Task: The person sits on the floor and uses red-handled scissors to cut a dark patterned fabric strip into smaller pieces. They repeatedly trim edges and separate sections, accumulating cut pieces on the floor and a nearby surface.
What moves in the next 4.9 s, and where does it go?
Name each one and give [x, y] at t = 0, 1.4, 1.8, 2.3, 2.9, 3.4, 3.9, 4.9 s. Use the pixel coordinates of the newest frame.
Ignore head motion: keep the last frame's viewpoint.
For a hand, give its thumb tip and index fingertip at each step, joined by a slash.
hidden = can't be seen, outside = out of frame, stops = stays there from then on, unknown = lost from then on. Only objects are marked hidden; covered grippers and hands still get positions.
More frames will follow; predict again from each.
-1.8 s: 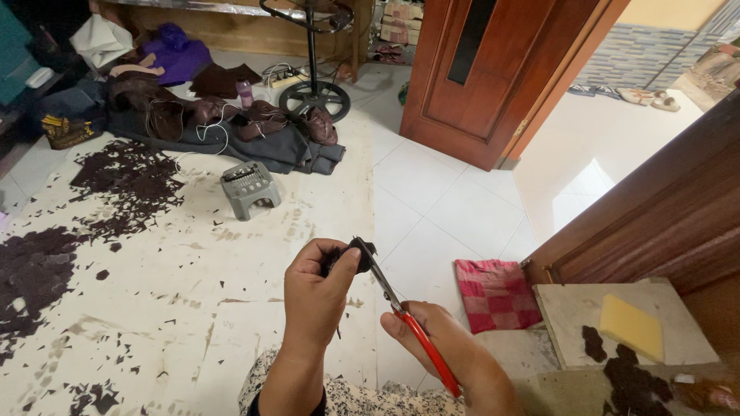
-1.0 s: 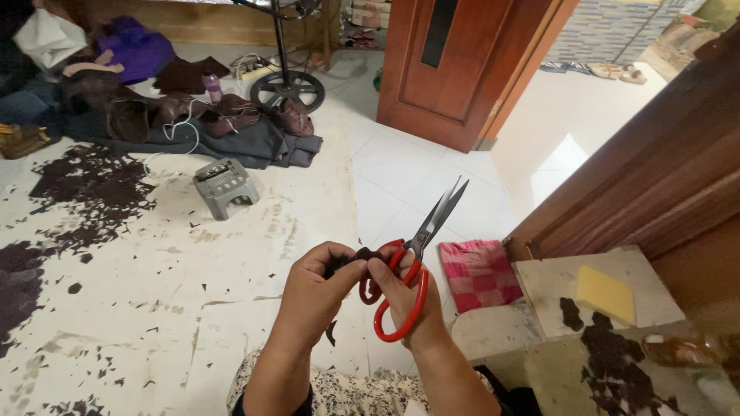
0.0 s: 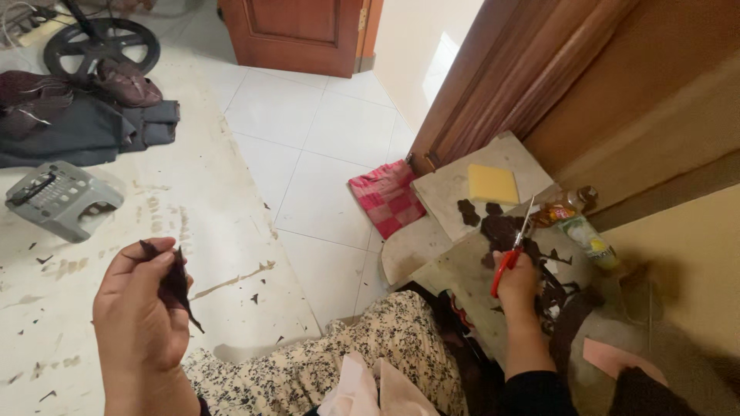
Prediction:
red-handled scissors: [515, 251] [283, 278] [293, 268] [290, 265] [296, 265] [297, 263] [292, 259] [289, 266]
dark fabric piece with traced outline: [173, 283] [147, 231] [217, 222] [216, 223] [221, 226] [224, 229] [237, 226] [216, 237]
left hand: [163, 256]/[163, 241] [157, 243]/[144, 238] [223, 233]/[213, 230] [222, 232]/[215, 233] [219, 233]/[212, 231] [226, 233]/[216, 231] [238, 229]/[227, 241] [216, 231]/[210, 239]
right hand: [494, 249]/[504, 256] [270, 297]/[293, 296] [272, 284]/[287, 283] [273, 274]/[290, 288] [276, 274]/[304, 286] [279, 270]/[302, 283] [274, 265]/[290, 283] [268, 275]/[295, 291]

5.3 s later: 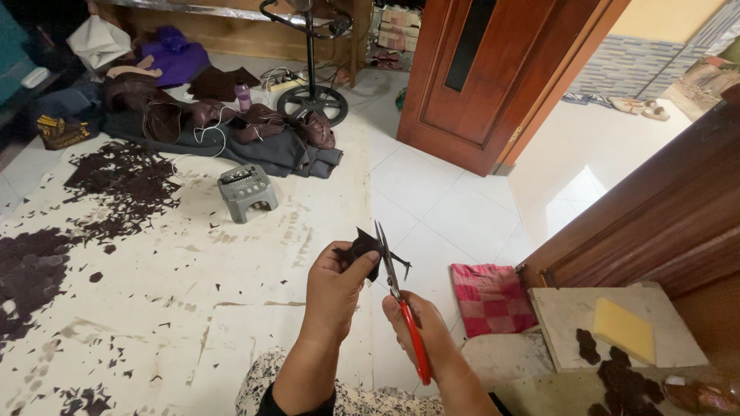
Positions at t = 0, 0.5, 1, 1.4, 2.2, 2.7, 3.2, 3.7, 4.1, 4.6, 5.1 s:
right hand: [385, 298]/[390, 321] [385, 298]/[391, 327] [378, 305]/[382, 327] [381, 300]/[385, 329] [379, 302]/[390, 332] [377, 306]/[392, 337] [383, 301]/[391, 331] [384, 305]/[394, 334] [389, 311]/[393, 335] [384, 309]/[389, 329] [384, 301]/[383, 326]

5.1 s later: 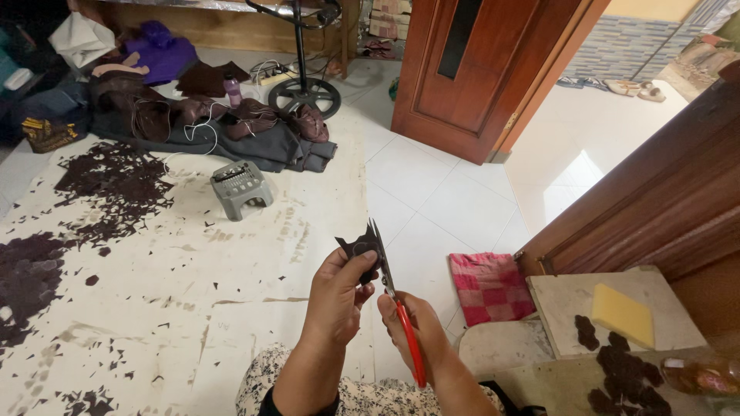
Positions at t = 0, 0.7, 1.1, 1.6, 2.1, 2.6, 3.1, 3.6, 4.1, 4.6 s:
dark fabric piece with traced outline: [362, 252] [351, 245] [348, 244] [349, 246] [352, 246] [363, 241] [362, 243] [364, 244] [362, 248] [361, 251]
left hand: [369, 255]/[366, 254] [355, 248]/[354, 249] [352, 248]/[351, 246] [356, 251]/[346, 238] [360, 254]/[349, 237] [340, 245]/[346, 230] [366, 251]/[369, 249] stops

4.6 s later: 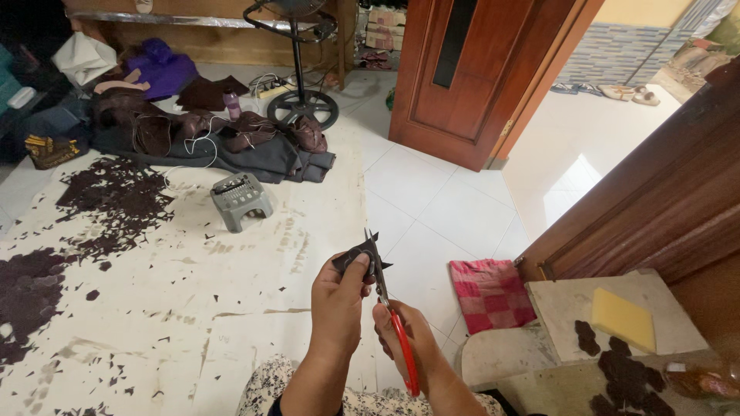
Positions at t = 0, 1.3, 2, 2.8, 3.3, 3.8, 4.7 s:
dark fabric piece with traced outline: [358, 259] [357, 258] [359, 249] [366, 244] [360, 252] [354, 256] [351, 258]
right hand: [378, 304]/[373, 325] [381, 308]/[383, 324] [380, 305]/[382, 325] [381, 301]/[379, 321] [380, 309]/[382, 333] [380, 312]/[383, 336] [379, 315]/[388, 343]

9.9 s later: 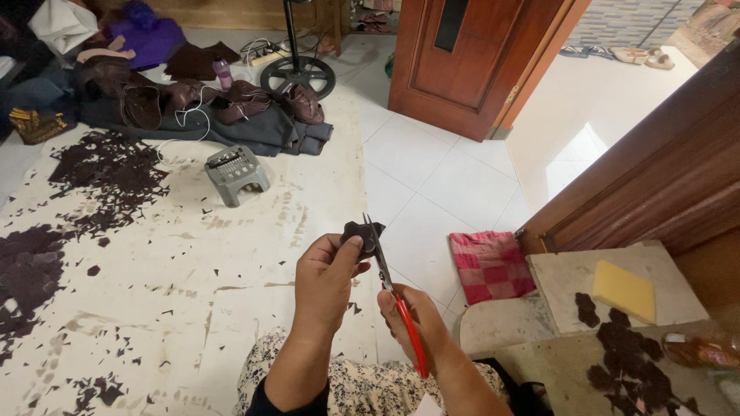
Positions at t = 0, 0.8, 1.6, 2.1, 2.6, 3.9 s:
red-handled scissors: [395, 297] [396, 300] [396, 292] [393, 296] [389, 290] [425, 271]
dark fabric piece with traced outline: [362, 238] [358, 243] [368, 243] [359, 241] [355, 238] [380, 263]
left hand: [354, 239]/[360, 248] [358, 243]/[365, 248] [367, 245]/[370, 250] [357, 240]/[360, 245] [353, 237]/[357, 240] [375, 276]/[377, 266]
right hand: [382, 292]/[384, 315] [382, 296]/[387, 319] [384, 289]/[383, 311] [377, 291]/[387, 316] [376, 288]/[383, 314] [388, 275]/[397, 275]

